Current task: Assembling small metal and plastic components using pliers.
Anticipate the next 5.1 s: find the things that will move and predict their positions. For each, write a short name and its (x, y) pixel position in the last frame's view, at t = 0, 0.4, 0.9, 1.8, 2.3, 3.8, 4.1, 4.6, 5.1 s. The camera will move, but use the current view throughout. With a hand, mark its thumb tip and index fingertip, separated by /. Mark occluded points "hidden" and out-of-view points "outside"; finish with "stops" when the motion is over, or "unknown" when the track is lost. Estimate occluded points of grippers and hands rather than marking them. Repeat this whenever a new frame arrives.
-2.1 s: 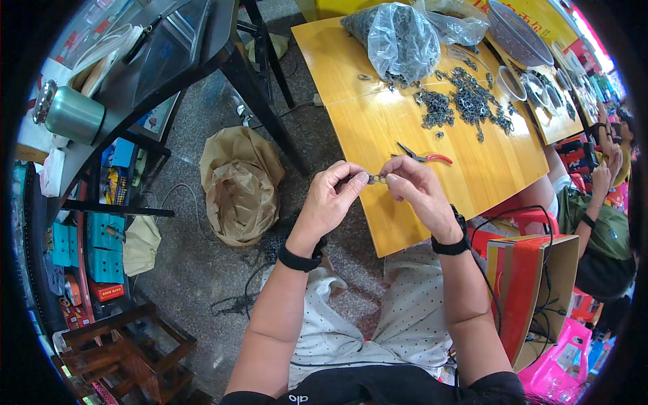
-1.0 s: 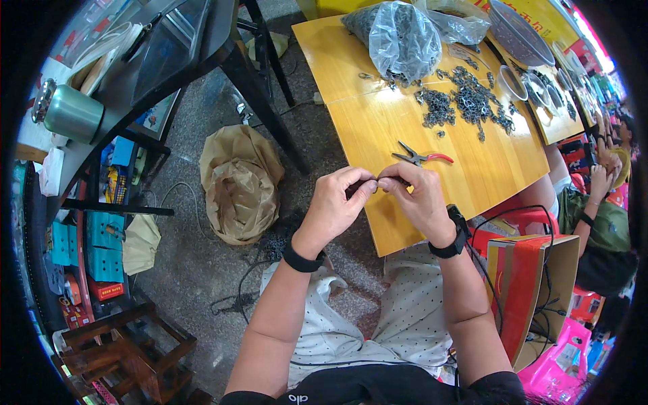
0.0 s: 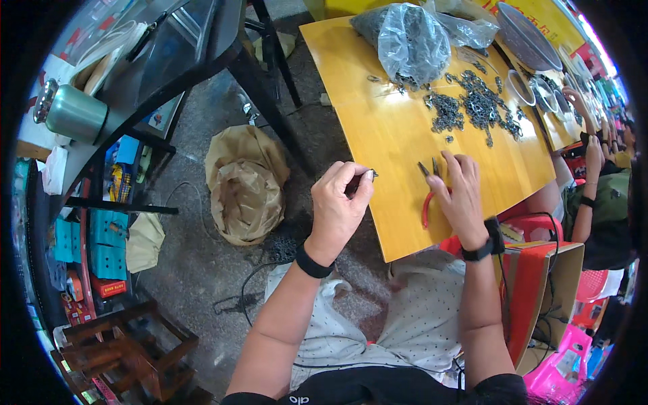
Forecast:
red-handled needle-nose pliers: (434, 182) (434, 180) (441, 168) (408, 185) (409, 190) (412, 190) (406, 187) (420, 186) (433, 182)
small metal ring and clasp assembly: (373, 175) (371, 173) (372, 171) (375, 176) (377, 182) (379, 187) (379, 178) (399, 201) (402, 193)
left hand: (367, 174)/(364, 174) (367, 171)/(364, 171) (367, 168)/(364, 170) (370, 174)/(370, 173) (370, 179)/(370, 182) (373, 179)/(375, 184) (373, 175)/(376, 174) (394, 198)/(391, 194) (396, 191)/(398, 189)
right hand: (430, 181)/(448, 156) (429, 205)/(443, 171) (446, 182)/(451, 168) (406, 195)/(412, 182) (406, 198)/(413, 186) (417, 195)/(421, 185) (402, 197)/(411, 188) (407, 194)/(408, 188) (409, 189)/(415, 183)

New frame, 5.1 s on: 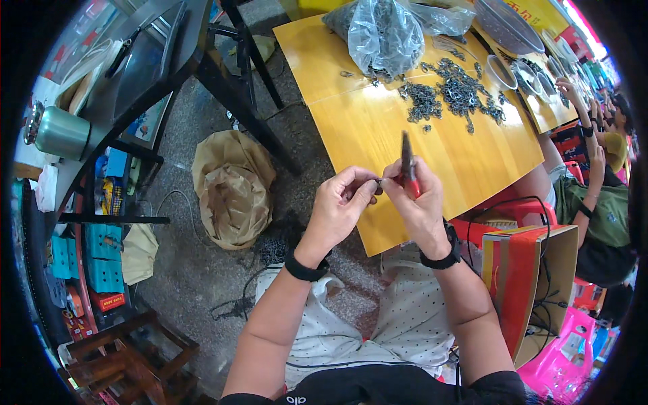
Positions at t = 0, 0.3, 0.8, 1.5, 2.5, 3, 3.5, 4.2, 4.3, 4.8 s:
red-handled needle-nose pliers: (408, 172) (411, 168) (402, 173) (391, 183) (398, 194) (394, 191) (397, 187) (403, 170) (392, 175) (383, 181)
small metal ring and clasp assembly: (379, 185) (376, 181) (361, 179) (357, 180) (363, 202) (362, 199) (362, 197) (362, 172) stops
left hand: (373, 184)/(375, 182) (368, 183)/(369, 181) (355, 174)/(355, 177) (352, 172)/(359, 175) (361, 193)/(366, 200) (360, 184)/(367, 175) (351, 174)/(356, 164) (358, 171)/(359, 175) (357, 171)/(356, 172) (360, 173)/(358, 177)
right hand: (385, 181)/(391, 175) (382, 180)/(392, 172) (393, 186)/(400, 171) (383, 192)/(392, 182) (407, 189)/(403, 179) (405, 191)/(404, 182) (403, 194)/(406, 183) (394, 188)/(402, 170) (387, 194)/(394, 173) (378, 192)/(387, 181)

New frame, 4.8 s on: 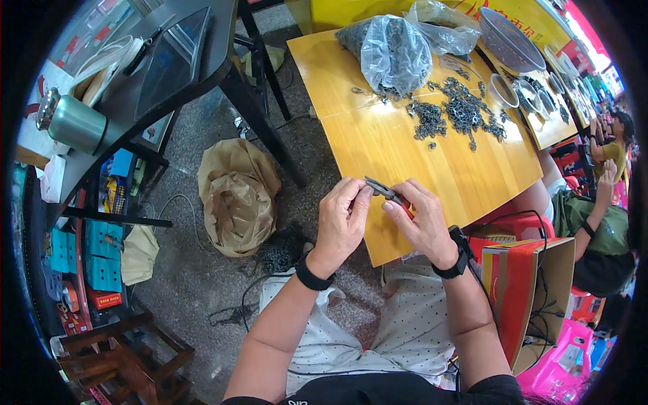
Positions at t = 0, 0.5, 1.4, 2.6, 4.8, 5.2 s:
red-handled needle-nose pliers: (390, 194) (392, 193) (398, 193) (419, 176) stops
small dark metal fitting: hidden hidden hidden hidden (410, 152) (382, 180)
right hand: (385, 205)/(393, 195) (383, 202)/(393, 193) (377, 200)/(387, 198) (403, 184)/(409, 169) (415, 155)/(413, 152) (388, 181)/(385, 176)

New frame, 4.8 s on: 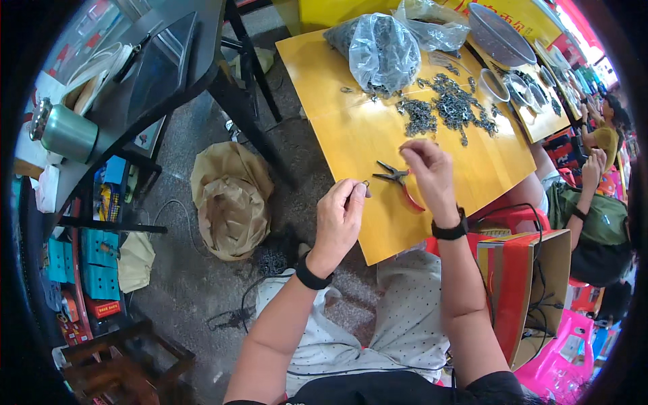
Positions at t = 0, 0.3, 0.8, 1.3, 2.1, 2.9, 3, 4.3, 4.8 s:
small metal ring and clasp assembly: (367, 188) (368, 190) (366, 188) (366, 187) (365, 186) (367, 189) (366, 189) (354, 176) (364, 177)
small dark metal fitting: (401, 150) (374, 178) (372, 182) (371, 183) (371, 182) hidden hidden hidden hidden
left hand: (360, 185)/(361, 193) (363, 185)/(364, 192) (361, 184)/(362, 193) (362, 186)/(360, 189) (362, 187)/(360, 188) (362, 186)/(364, 193) (363, 186)/(364, 192) (349, 177)/(349, 176) (362, 179)/(359, 177)
right hand: (405, 152)/(404, 150) (379, 179)/(376, 174) (376, 181)/(377, 175) (376, 183)/(374, 175) (377, 181)/(375, 177) (375, 186)/(372, 177) (375, 188)/(371, 177) (389, 101)/(389, 96) (408, 138)/(408, 134)

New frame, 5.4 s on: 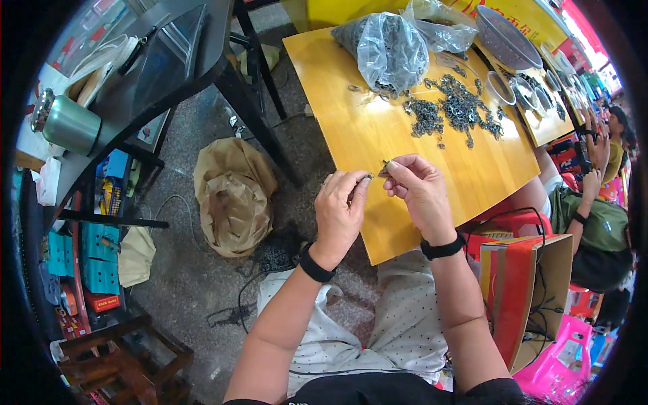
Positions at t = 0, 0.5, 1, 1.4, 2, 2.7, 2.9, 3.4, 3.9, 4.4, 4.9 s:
red-handled needle-nose pliers: (405, 175) (405, 175) (405, 175) (405, 175) (405, 175) (407, 176) (408, 166) (404, 179) (396, 188) (391, 187) (386, 189)
metal swivel clasp: (385, 172) (386, 172) (375, 183) hidden hidden hidden hidden hidden hidden hidden hidden
left hand: (364, 179)/(362, 175) (369, 181)/(368, 176) (366, 179)/(365, 174) (369, 180)/(368, 175) (371, 184)/(379, 188) (357, 174)/(362, 181) (357, 174)/(362, 180) (358, 175)/(362, 180) (360, 175)/(361, 175) (357, 174)/(367, 174) (354, 174)/(362, 178)
right hand: (393, 164)/(390, 165) (396, 164)/(392, 168) (379, 182)/(377, 188) (380, 179)/(381, 178) (382, 184)/(384, 181) (406, 190)/(415, 164) (411, 176)/(417, 162) (394, 194)/(399, 184) (393, 204)/(399, 188) (387, 200)/(396, 187) (386, 201)/(394, 187)

